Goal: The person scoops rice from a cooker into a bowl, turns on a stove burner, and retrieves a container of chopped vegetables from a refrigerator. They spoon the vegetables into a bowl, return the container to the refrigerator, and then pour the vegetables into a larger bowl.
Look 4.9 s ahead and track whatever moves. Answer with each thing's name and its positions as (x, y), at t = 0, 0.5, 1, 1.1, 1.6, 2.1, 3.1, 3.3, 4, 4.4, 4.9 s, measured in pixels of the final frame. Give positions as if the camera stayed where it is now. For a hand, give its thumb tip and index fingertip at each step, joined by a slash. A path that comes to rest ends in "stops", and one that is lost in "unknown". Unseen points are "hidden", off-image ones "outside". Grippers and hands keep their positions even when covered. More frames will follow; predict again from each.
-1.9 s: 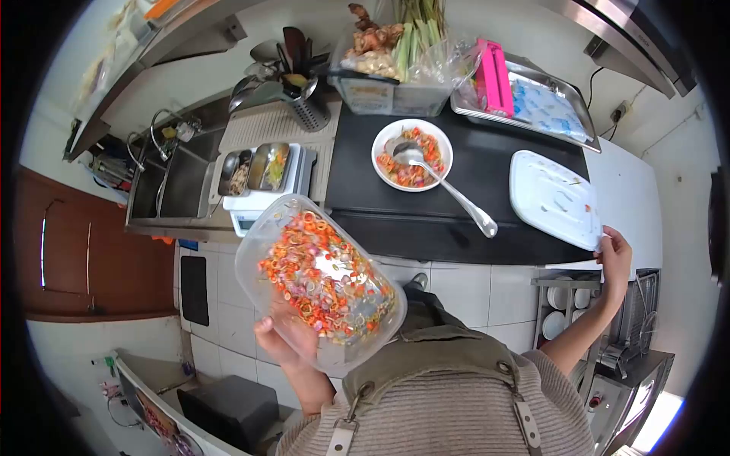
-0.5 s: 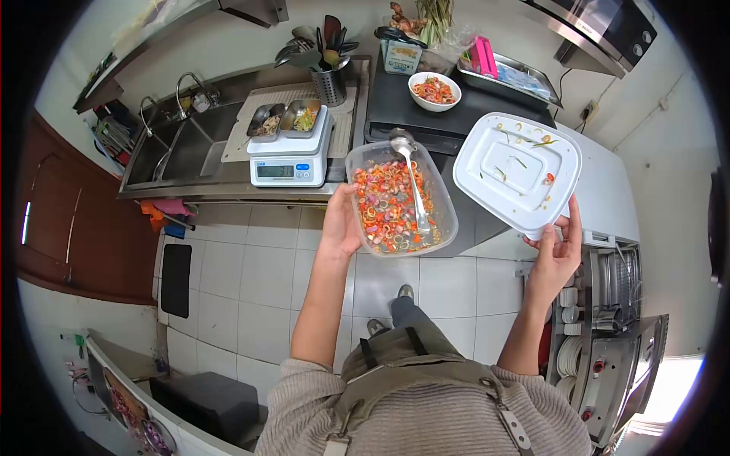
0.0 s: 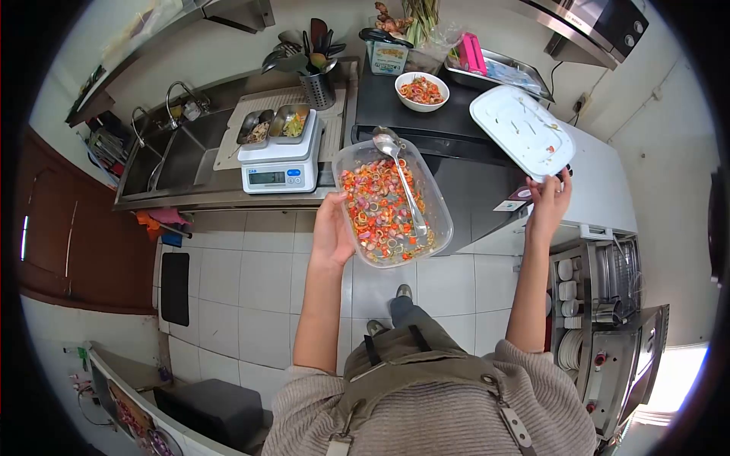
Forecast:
clear plastic container of chopped vegetables: (391, 203) (430, 218) (436, 208) (437, 202) (413, 213) (418, 209) (417, 220) (420, 225) (363, 254) (311, 272) (323, 267)
white plastic container lid: (521, 131) (500, 127) (500, 127) (500, 127) (500, 127) (500, 127) (512, 132) (544, 174) (350, 254) (311, 269) (324, 265)
large metal spoon: (403, 180) (436, 183) (441, 170) (439, 166) (444, 92) (452, 90) stops
black refrigerator door: (468, 194) (468, 194) (468, 194) (468, 194) (468, 194) (468, 194) (468, 194) (468, 194) (468, 194) (468, 194) (442, 194)
left hand: (343, 193)/(367, 181) (407, 227)/(391, 201) (420, 223)/(399, 197) (423, 216)/(401, 190) (378, 232)/(377, 209) (380, 230)/(380, 207) (372, 235)/(382, 214) (381, 238)/(389, 216) (312, 269)/(339, 252) (298, 288)/(299, 272) (316, 280)/(315, 273)
right hand: (546, 176)/(561, 168) (467, 207)/(478, 191) (456, 194)/(462, 191) (455, 188)/(461, 186) (466, 96)/(466, 93) (496, 94)/(496, 83) (550, 142)/(543, 137) (584, 183)/(576, 173) (371, 320)/(352, 295) (366, 175)/(375, 149) (399, 198)/(409, 188)

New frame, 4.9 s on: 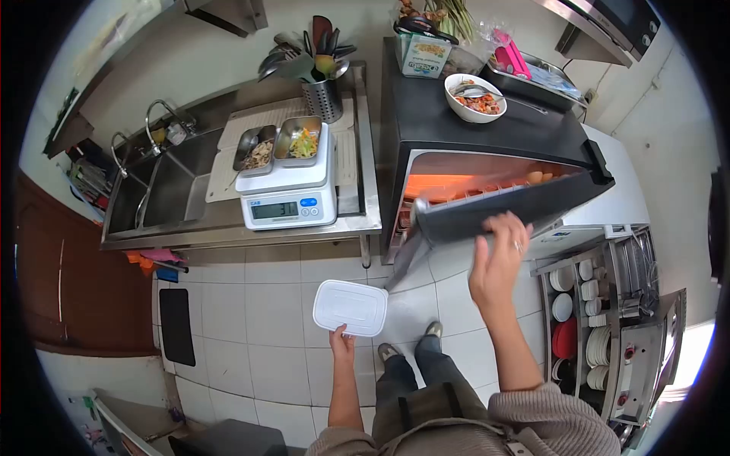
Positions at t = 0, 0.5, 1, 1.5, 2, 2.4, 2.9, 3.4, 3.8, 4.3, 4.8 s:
clear plastic container of chopped vegetables: (350, 310) (408, 275) (436, 209) (429, 195) (429, 194) (428, 194) (428, 194) hidden hidden hidden hidden
white plastic container lid: (350, 308) (409, 273) (437, 206) (430, 192) (430, 191) (429, 190) (429, 190) hidden hidden hidden hidden
black refrigerator door: (490, 219) (561, 290) (575, 304) (569, 303) (568, 306) (559, 308) (528, 288) (478, 214) (465, 206) (479, 213) (479, 213)
left hand: (343, 326)/(339, 317) (402, 288)/(393, 282) (431, 225)/(421, 224) (426, 199)/(417, 197) (427, 192)/(415, 192) (414, 202)/(409, 207) (359, 386)/(341, 378) (349, 401)/(336, 400) (340, 420)/(332, 421) (345, 387)/(341, 384) (339, 412)/(340, 411)
right hand: (478, 240)/(488, 225) (598, 363)/(580, 368) (640, 354)/(618, 375) (639, 353)/(622, 372) (639, 353)/(622, 371) (634, 376)/(618, 388) (602, 328)/(571, 343) (514, 217)/(504, 207) (490, 188)/(492, 174) (497, 198)/(500, 179) (537, 156)/(546, 132)

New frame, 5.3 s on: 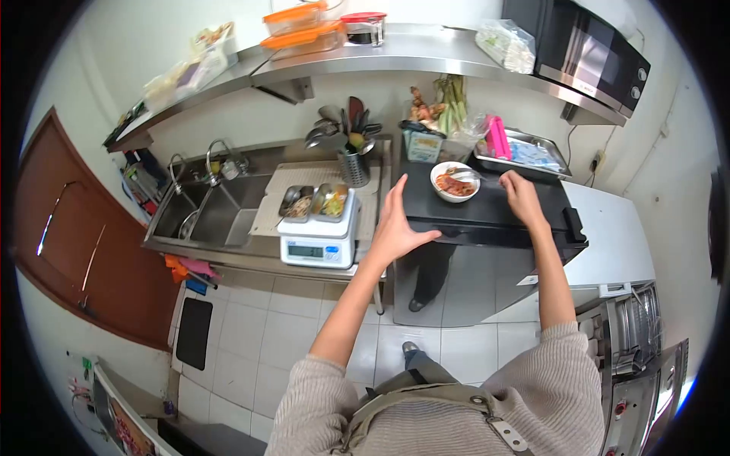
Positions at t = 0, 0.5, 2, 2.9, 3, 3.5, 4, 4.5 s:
large metal spoon: (479, 176) (477, 175) (590, 383) (576, 434) (567, 444) outside outside outside
small white bowl: (455, 182) (457, 182) (586, 369) (575, 418) (568, 428) outside outside outside
left hand: (437, 234)/(402, 175) (468, 200)/(443, 145) (584, 384)/(608, 347) (576, 429)/(602, 407) (569, 437)/(594, 419) (593, 421)/(590, 423) (602, 421)/(601, 419) (571, 444)/(579, 431)
right hand: (505, 179)/(504, 182) (497, 174)/(501, 172) (590, 400)/(586, 404) (582, 430)/(577, 425) (574, 441)/(569, 435) outside outside outside

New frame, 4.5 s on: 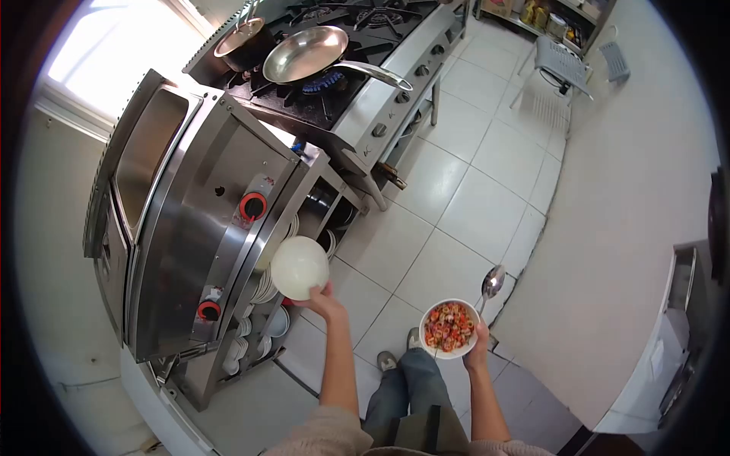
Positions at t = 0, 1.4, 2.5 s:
larger cream bowl: (300, 268) hidden (660, 401)

